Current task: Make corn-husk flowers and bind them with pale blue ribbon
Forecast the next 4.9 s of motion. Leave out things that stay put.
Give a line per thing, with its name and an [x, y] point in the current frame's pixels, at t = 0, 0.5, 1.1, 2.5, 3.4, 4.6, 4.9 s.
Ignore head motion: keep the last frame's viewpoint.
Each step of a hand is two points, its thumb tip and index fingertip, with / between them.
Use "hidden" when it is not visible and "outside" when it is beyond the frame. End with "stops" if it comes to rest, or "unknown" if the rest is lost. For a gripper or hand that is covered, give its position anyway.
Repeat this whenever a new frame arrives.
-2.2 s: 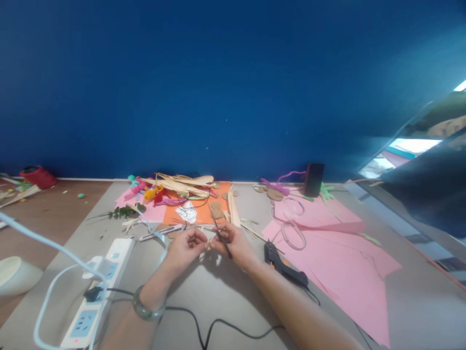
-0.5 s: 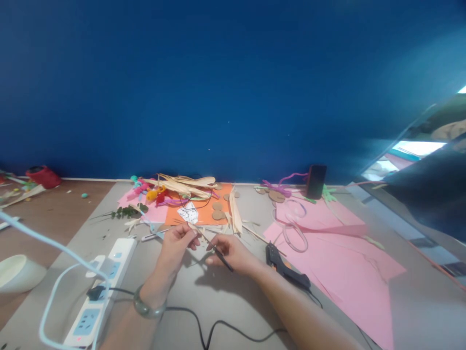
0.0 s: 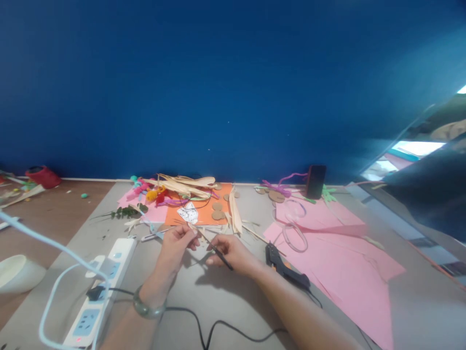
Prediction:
black-handled scissors: [215, 249] [216, 235] [217, 222] [216, 231] [220, 238] [210, 249] [208, 248]
small corn-husk petal: hidden hidden hidden [205, 236] [203, 234] [195, 227] [194, 226]
left hand: [199, 230]/[195, 238] [191, 231]/[188, 238] [199, 262]/[200, 270] [205, 239]/[200, 242] [200, 229]/[196, 233] [198, 228]/[194, 238] [197, 228]/[194, 238]

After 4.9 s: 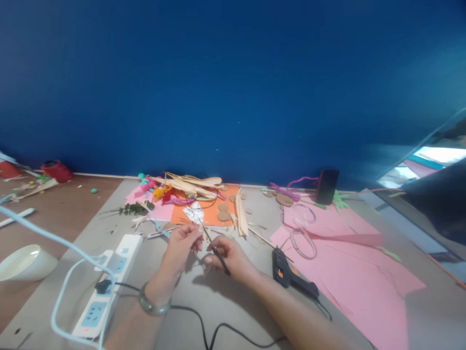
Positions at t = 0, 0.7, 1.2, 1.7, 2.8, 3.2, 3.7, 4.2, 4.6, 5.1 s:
black-handled scissors: [215, 250] [216, 250] [219, 244] [228, 237] [220, 248] [221, 247] [220, 247] [221, 247] [224, 245] [229, 240]
small corn-husk petal: [201, 227] [201, 226] [207, 234] [214, 246] [200, 231] [200, 230] [200, 230] [200, 230] [202, 232] [204, 233]
left hand: [204, 228]/[200, 239] [205, 228]/[201, 239] [208, 231]/[204, 238] [215, 245]/[210, 247] [205, 234]/[201, 239] [205, 235]/[201, 240] [206, 236]/[201, 240] stops
right hand: [204, 261]/[211, 251] [206, 259]/[212, 253] [210, 255]/[216, 245] [216, 244]/[222, 232] [214, 266]/[219, 252] [215, 267]/[220, 251] [215, 266]/[220, 252] [215, 266]/[220, 253] [215, 258]/[222, 247] [216, 248]/[222, 235]

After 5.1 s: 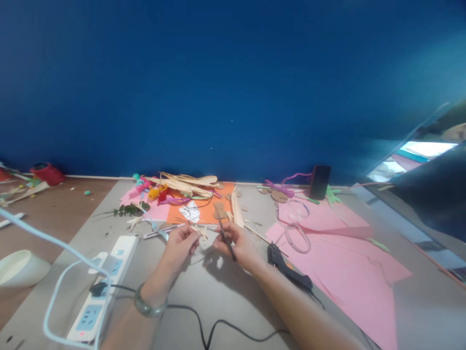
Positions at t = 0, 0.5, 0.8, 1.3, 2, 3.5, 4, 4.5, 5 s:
black-handled scissors: [224, 237] [221, 247] [218, 244] [218, 244] [218, 244] [220, 241] [222, 241] [219, 247] [217, 251]
small corn-husk petal: [199, 231] [200, 231] [196, 229] [196, 229] [196, 229] [197, 230] [210, 243] [206, 234] [203, 232]
left hand: [202, 230]/[195, 241] [200, 231]/[194, 238] [198, 231]/[192, 237] [199, 234]/[195, 238] [199, 233]/[196, 238] [201, 231]/[195, 241] [211, 242]/[206, 246] [205, 233]/[204, 239] [202, 233]/[201, 237]
right hand: [211, 246]/[218, 233] [209, 257]/[216, 244] [211, 258]/[217, 246] [210, 259]/[217, 247] [210, 259]/[217, 246] [212, 253]/[220, 245] [210, 247]/[215, 235] [207, 255]/[213, 238] [203, 265]/[210, 247]

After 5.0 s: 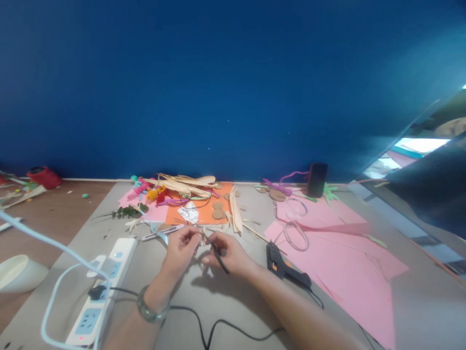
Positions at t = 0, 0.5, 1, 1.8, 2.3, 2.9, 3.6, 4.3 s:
black-handled scissors: [216, 251] [215, 250] [214, 250] [214, 249] [225, 235] [223, 237] [216, 251] [215, 250]
small corn-husk petal: [202, 232] [200, 229] [198, 230] [198, 230] [209, 240] [209, 242] [200, 231] [196, 229]
left hand: [201, 234]/[200, 238] [201, 231]/[201, 239] [202, 232]/[199, 241] [202, 231]/[199, 242] [211, 241]/[205, 244] [210, 241]/[206, 244] [200, 230]/[195, 237] [199, 231]/[196, 239]
right hand: [202, 265]/[209, 247] [203, 261]/[209, 246] [202, 264]/[210, 249] [203, 263]/[210, 249] [212, 241]/[218, 229] [211, 242]/[217, 230] [205, 265]/[209, 250] [206, 268]/[209, 253]

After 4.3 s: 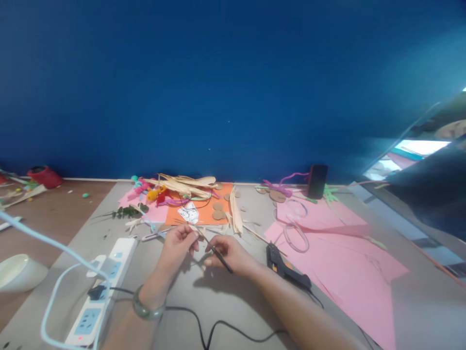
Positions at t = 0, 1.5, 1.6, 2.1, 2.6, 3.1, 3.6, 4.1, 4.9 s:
black-handled scissors: [215, 251] [227, 226] [227, 226] [224, 231] [221, 235] [218, 232] [219, 229] [220, 230] [221, 236]
small corn-husk petal: [196, 229] [203, 267] stops
left hand: [199, 231]/[196, 239] [196, 252]/[198, 255] [194, 239]/[198, 237] [194, 232]/[196, 234] [196, 232]/[198, 234] [195, 235]/[200, 237] [195, 236]/[201, 237] [200, 237]/[201, 234] [206, 232]/[201, 234]
right hand: [206, 269]/[209, 253] [218, 234]/[224, 226] [218, 234]/[223, 226] [216, 236]/[221, 228] [215, 242]/[217, 235] [215, 241]/[215, 233] [214, 237]/[215, 227] [215, 237]/[216, 228] [210, 242]/[215, 231]

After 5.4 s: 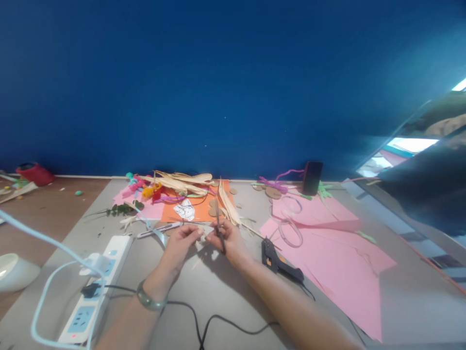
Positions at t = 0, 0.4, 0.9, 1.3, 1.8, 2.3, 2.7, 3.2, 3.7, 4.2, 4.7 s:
black-handled scissors: [218, 231] [213, 243] [211, 246] [210, 245] [211, 244] [211, 243] [218, 234] [218, 234] [223, 230] [213, 242] [210, 245]
small corn-husk petal: [205, 233] [196, 225] [195, 226] [195, 226] [194, 226] [195, 227] [203, 236] [205, 246] [207, 235] [193, 225] [192, 223]
left hand: [203, 230]/[201, 233] [197, 227]/[194, 230] [198, 229]/[196, 232] [199, 229]/[196, 233] [199, 229]/[195, 233] [199, 229]/[196, 234] [203, 235]/[199, 237] [204, 245]/[204, 245] [208, 235]/[203, 234] [197, 227]/[195, 232] [196, 227]/[194, 232]
right hand: [206, 237]/[212, 227] [203, 252]/[206, 242] [201, 256]/[207, 248] [201, 257]/[205, 248] [201, 257]/[205, 249] [202, 258]/[206, 249] [206, 245]/[211, 230] [207, 241]/[211, 228] [209, 233]/[215, 224] [202, 248]/[204, 238] [200, 259]/[202, 247]

